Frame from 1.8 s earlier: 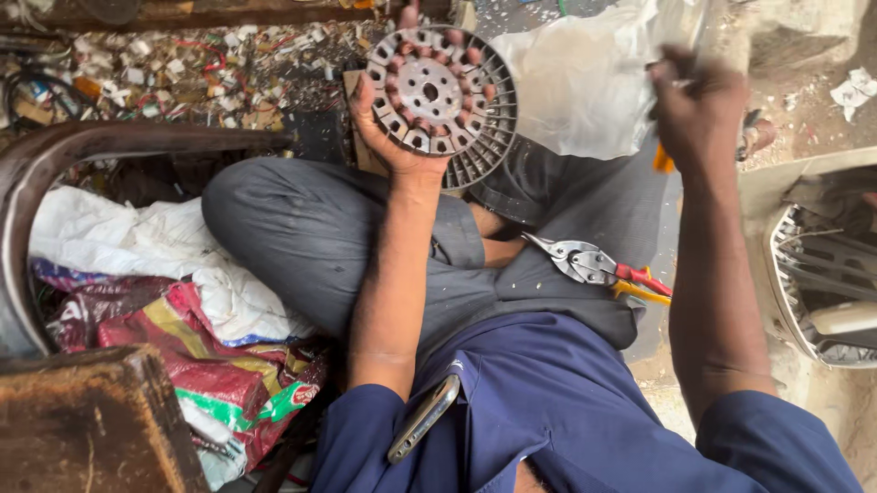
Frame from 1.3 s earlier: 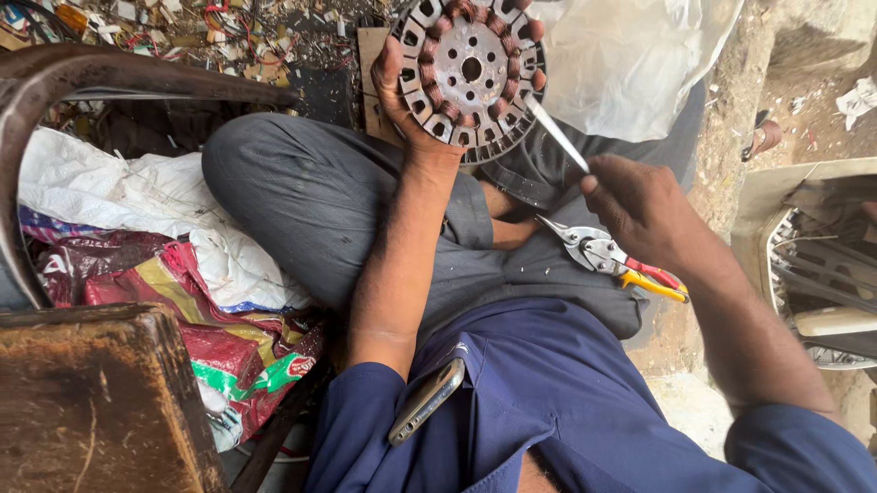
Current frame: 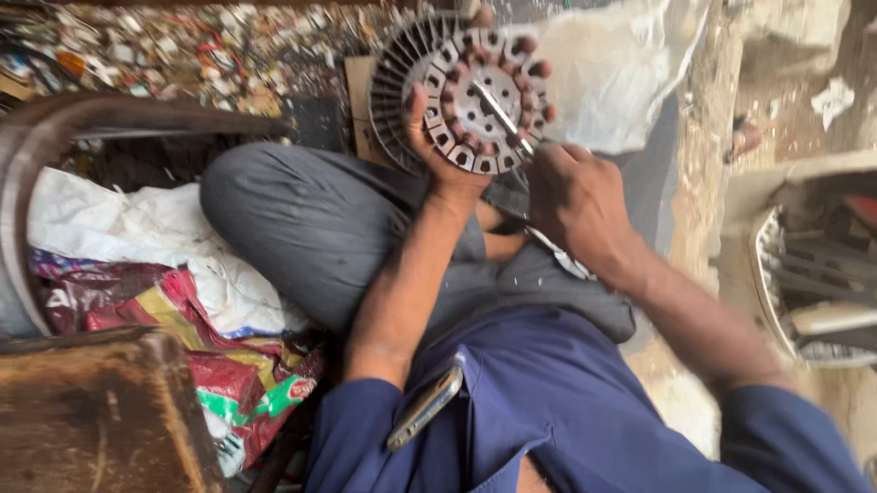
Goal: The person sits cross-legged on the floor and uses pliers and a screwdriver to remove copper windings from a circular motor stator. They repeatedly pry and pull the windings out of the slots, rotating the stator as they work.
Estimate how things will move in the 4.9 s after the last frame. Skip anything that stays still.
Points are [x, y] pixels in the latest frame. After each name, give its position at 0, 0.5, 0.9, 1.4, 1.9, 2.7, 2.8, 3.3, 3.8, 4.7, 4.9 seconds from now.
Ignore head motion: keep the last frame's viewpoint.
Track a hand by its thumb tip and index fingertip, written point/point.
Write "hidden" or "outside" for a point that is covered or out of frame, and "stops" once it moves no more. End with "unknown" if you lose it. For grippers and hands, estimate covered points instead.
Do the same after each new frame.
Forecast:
round slotted motor stator: [486, 103] [492, 112] [462, 89] [494, 101] [508, 96] [441, 77] [440, 77] [447, 74] [432, 78] [454, 92] [444, 87]
orange-handled screwdriver: [532, 153] [616, 182] [571, 141] [552, 129] [583, 135] [759, 66] [750, 87] [649, 158] [615, 169] [547, 226] [549, 220]
translucent plastic bag: [610, 75] [610, 75] [610, 75] [610, 75] [610, 75] [610, 75] [610, 75] [602, 67] [642, 47] [615, 63] [615, 63]
left hand: [405, 98]/[477, 40] [446, 91]/[512, 33] [387, 62]/[466, 2] [439, 64]/[514, 26] [476, 101]/[516, 13] [366, 68]/outside [363, 64]/outside [358, 71]/[439, 28] [330, 83]/[428, 11] [377, 92]/[461, 21] [366, 93]/[453, 16]
right hand: [527, 171]/[538, 170] [578, 185]/[577, 189] [539, 162]/[546, 133] [527, 148]/[527, 130] [546, 143]/[547, 116] [734, 49]/[731, 59] [750, 30]/[745, 42] [604, 142]/[614, 124] [584, 132]/[601, 93] [537, 244]/[526, 203] [548, 236]/[529, 209]

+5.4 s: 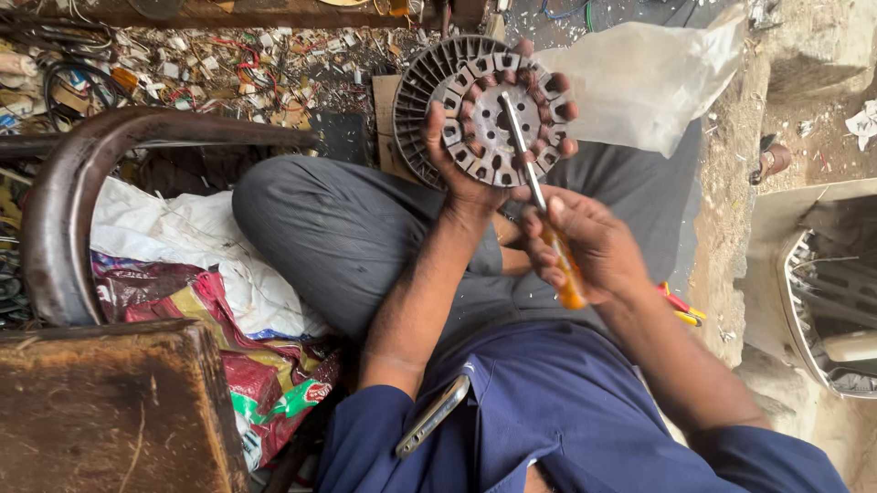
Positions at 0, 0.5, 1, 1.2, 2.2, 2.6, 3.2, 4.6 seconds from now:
round slotted motor stator: [504, 120] [494, 107] [504, 117] [514, 123] [450, 88] [465, 95] [476, 106] [512, 128]
orange-handled screwdriver: [539, 200] [593, 205] [548, 164] [563, 167] [727, 120] [719, 109] [679, 235] [575, 219]
translucent plastic bag: [644, 85] [644, 85] [644, 85] [644, 85] [644, 85] [632, 86] [656, 111] [656, 111]
left hand: [430, 104]/[525, 49] [446, 102]/[513, 40] [443, 100]/[523, 48] [464, 106]/[535, 56] [382, 86]/[452, 11] [380, 80]/[468, 23] [385, 91]/[488, 34] [438, 88]/[544, 60]
right hand: [554, 198]/[517, 195] [604, 207]/[583, 208] [526, 182]/[515, 147] [537, 171]/[540, 154] [726, 71]/[756, 48] [704, 73]/[705, 70] [682, 225]/[690, 179] [590, 214]/[551, 227]

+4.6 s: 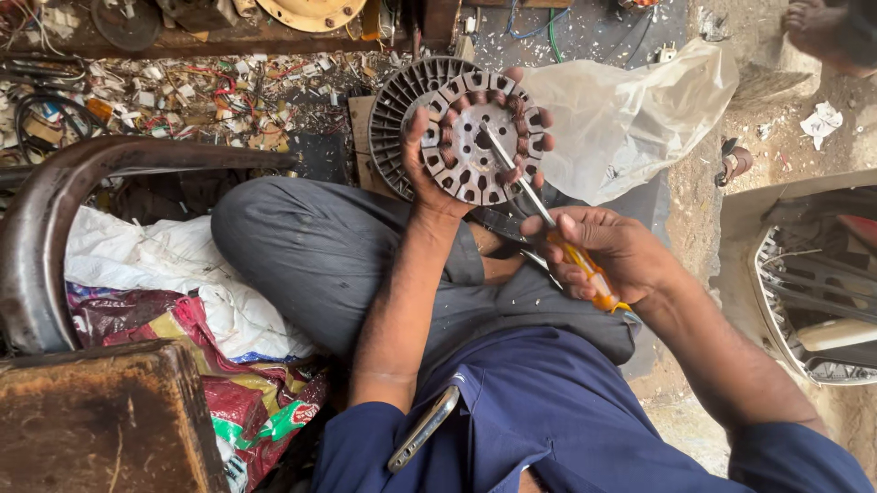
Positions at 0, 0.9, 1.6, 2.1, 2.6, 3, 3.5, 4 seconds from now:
round slotted motor stator: [484, 138] [471, 140] [493, 139] [512, 145] [497, 130] [437, 121] [416, 129] [441, 138]
orange-handled screwdriver: [551, 223] [513, 175] [528, 168] [550, 166] [543, 205] [679, 159] [727, 112] [762, 138]
translucent plastic bag: [623, 120] [623, 120] [623, 120] [623, 120] [623, 120] [623, 120] [623, 120] [656, 78]
left hand: [411, 103]/[510, 73] [409, 104]/[469, 78] [473, 141]/[475, 72] [531, 180]/[497, 70] [516, 175]/[475, 61] [423, 126]/[409, 50] [353, 120]/[391, 65] [356, 127]/[445, 72]
right hand: [565, 218]/[529, 232] [530, 198]/[509, 155] [501, 180]/[511, 172] [518, 185]/[517, 184] [527, 188]/[528, 180] [675, 140]/[680, 135] [683, 113]/[714, 95] [730, 130]/[751, 126]

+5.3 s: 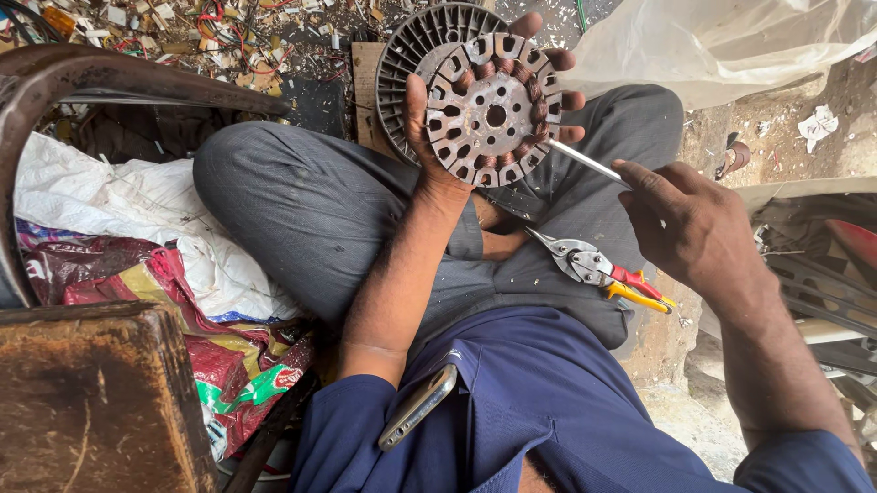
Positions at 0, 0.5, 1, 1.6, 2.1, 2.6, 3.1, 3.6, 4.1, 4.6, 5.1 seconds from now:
round slotted motor stator: [495, 111] [532, 138] [510, 115] [520, 121] [507, 99] [517, 86] [458, 87] [460, 81] [475, 77] [480, 89] [484, 88]
orange-handled screwdriver: [630, 182] [581, 187] [597, 183] [581, 158] [553, 136] [602, 109] [738, 29] [710, 54] [605, 225] [556, 216] [555, 194]
translucent plastic bag: [706, 48] [706, 48] [706, 48] [706, 48] [706, 48] [706, 48] outside [709, 13] [733, 100] stops
left hand: [401, 76]/[529, 24] [468, 86]/[583, 70] [451, 54]/[547, 46] [455, 48]/[539, 62] [472, 88]/[524, 59] [537, 120]/[495, 5] [442, 94]/[461, 49] [427, 84]/[453, 40] [384, 83]/outside [402, 90]/[471, 4] [419, 98]/[473, 4]
right hand: [624, 201]/[616, 164] [578, 198]/[584, 217] [599, 192]/[581, 212] [561, 167]/[552, 137] [528, 148]/[543, 136] [553, 125]/[553, 125] outside/[707, 8] [696, 85]/[692, 51] [592, 246]/[588, 239] [555, 217]/[547, 216] [554, 208]/[564, 209]

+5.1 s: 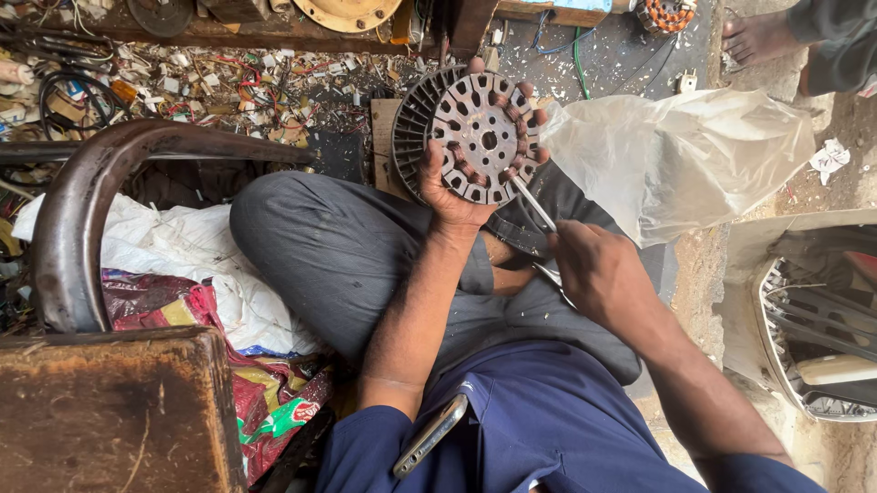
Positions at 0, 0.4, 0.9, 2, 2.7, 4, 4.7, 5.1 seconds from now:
round slotted motor stator: [486, 138] [508, 147] [495, 134] [479, 119] [480, 134] [510, 155] [514, 155] [527, 151]
orange-handled screwdriver: [556, 230] [552, 234] [591, 219] [599, 199] [586, 246] [566, 247] [562, 190] [600, 168]
left hand: [429, 149]/[475, 68] [468, 156]/[508, 76] [443, 129]/[495, 71] [440, 123]/[473, 57] [408, 126]/[481, 59] [493, 164]/[523, 90] [471, 140]/[534, 88] [483, 153]/[541, 87]
right hand: [556, 243]/[565, 244] [548, 217]/[528, 240] [553, 229]/[560, 213] [583, 200]/[583, 187] [585, 254]/[575, 232] [562, 233]/[546, 254] [543, 192]/[549, 177] [563, 185]/[562, 181]

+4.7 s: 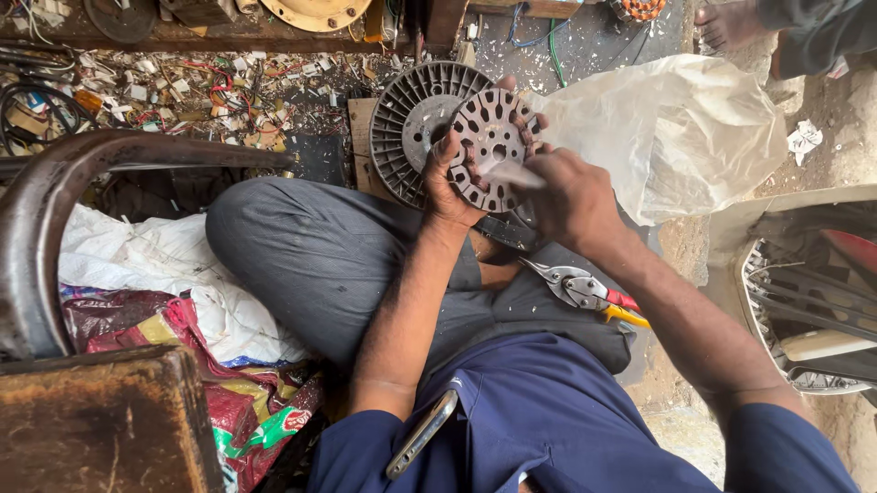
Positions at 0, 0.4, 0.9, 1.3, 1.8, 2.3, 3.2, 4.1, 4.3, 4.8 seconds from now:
round slotted motor stator: [495, 149] [508, 145] [512, 170] [468, 136] [455, 139] [463, 148] [490, 169] [484, 133] [462, 144] [475, 151]
orange-handled screwdriver: [545, 183] [582, 160] [553, 234] [570, 241] [696, 155] [577, 207] [524, 244] [553, 214] [515, 239] [544, 244]
left hand: [450, 136]/[513, 81] [463, 149]/[519, 80] [492, 184]/[536, 96] [443, 141]/[463, 76] [391, 139]/[453, 63] [391, 141]/[464, 68] [409, 110]/[505, 101] [473, 200]/[439, 78] [408, 160]/[436, 69] [446, 168]/[480, 76]
right hand: [527, 186]/[531, 171] [545, 178]/[544, 174] [551, 210]/[545, 192] [553, 239]/[563, 222] [673, 147]/[695, 123] [583, 217]/[581, 206] [525, 207]/[509, 229] [561, 223]/[522, 210] [523, 249]/[491, 237] [552, 235]/[514, 257]

